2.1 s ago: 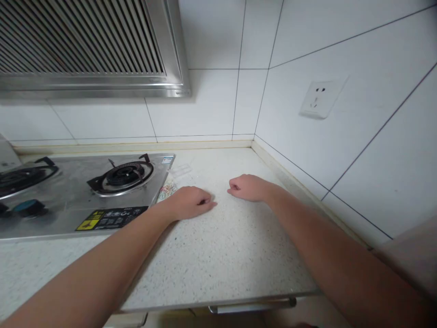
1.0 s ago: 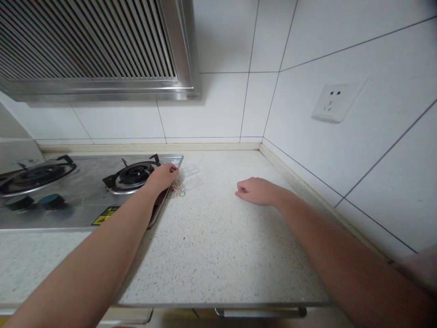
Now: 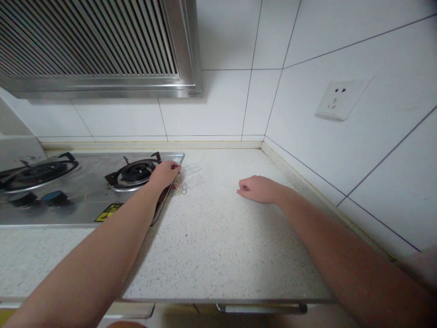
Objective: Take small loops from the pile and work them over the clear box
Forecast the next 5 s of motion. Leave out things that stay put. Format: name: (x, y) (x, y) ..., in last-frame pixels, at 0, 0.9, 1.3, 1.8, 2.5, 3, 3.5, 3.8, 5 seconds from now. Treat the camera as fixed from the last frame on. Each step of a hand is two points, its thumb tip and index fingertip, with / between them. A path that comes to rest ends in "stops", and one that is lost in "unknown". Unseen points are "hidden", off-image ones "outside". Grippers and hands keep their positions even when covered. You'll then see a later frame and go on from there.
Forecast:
clear plastic compartment box: (192, 169) (193, 160) (219, 178) (229, 205) stops
left hand: (179, 170)/(179, 169) (182, 156)/(181, 154) (202, 168)/(203, 165) (222, 185)/(225, 184) (220, 191)/(221, 192) (219, 194)/(220, 195) (217, 195)/(218, 196) stops
right hand: (240, 192)/(248, 194) (239, 192)/(248, 194) (241, 189)/(247, 192) (233, 186)/(232, 189) (234, 195)/(234, 196) (237, 192)/(238, 193) stops

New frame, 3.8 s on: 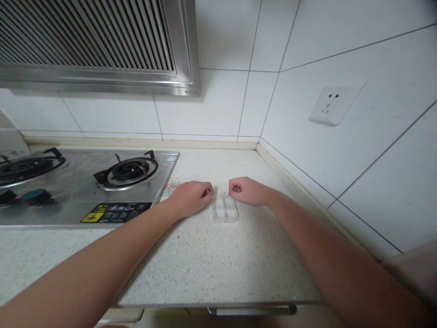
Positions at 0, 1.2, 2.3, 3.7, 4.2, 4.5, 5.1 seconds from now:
small orange rubber band: hidden hidden hidden hidden hidden (172, 181) (184, 176)
left hand: (212, 193)/(211, 197) (211, 194)/(211, 197) (172, 177)/(172, 178) (172, 170)/(171, 172) (173, 178)/(171, 179) (174, 179)/(172, 180) (182, 171)/(182, 175)

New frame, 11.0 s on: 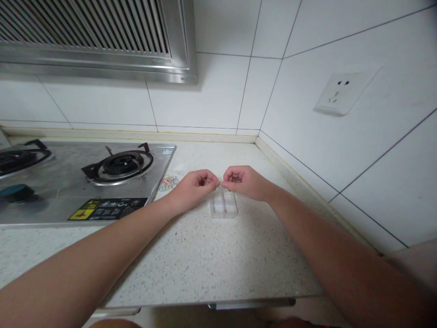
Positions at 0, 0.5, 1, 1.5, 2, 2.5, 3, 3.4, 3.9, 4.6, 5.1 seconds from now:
small orange rubber band: (221, 183) (222, 183) (221, 182) (221, 181) (221, 181) (221, 182) (221, 181) (221, 181) (223, 183) (227, 190) (227, 189)
right hand: (222, 186)/(226, 185) (222, 186)/(224, 185) (223, 183)/(223, 185) (224, 183)/(224, 185) (223, 183)/(225, 184) (223, 185)/(227, 184) (223, 183)/(224, 184) (223, 181)/(224, 184) (226, 183)/(226, 186) (230, 191)/(230, 194) (231, 188)/(230, 190)

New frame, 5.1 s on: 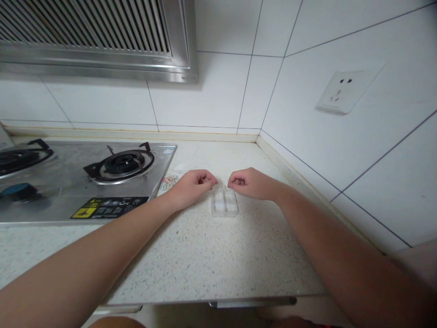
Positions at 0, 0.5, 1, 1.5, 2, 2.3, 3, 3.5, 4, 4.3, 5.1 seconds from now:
small yellow rubber band: hidden hidden hidden (173, 178) (190, 167) (217, 175) (222, 178) stops
left hand: (214, 182)/(217, 185) (197, 164)/(197, 167) (173, 173)/(173, 173) (173, 177)/(170, 178) (189, 165)/(189, 166) (215, 174)/(215, 177) (222, 175)/(223, 179) (221, 178)/(219, 180) stops
right hand: (232, 187)/(231, 189) (234, 186)/(233, 189) (235, 186)/(235, 189) (235, 187)/(234, 190) (234, 183)/(232, 185) (227, 182)/(225, 181) (224, 179)/(226, 180) (226, 176)/(229, 177) (225, 177)/(228, 178) stops

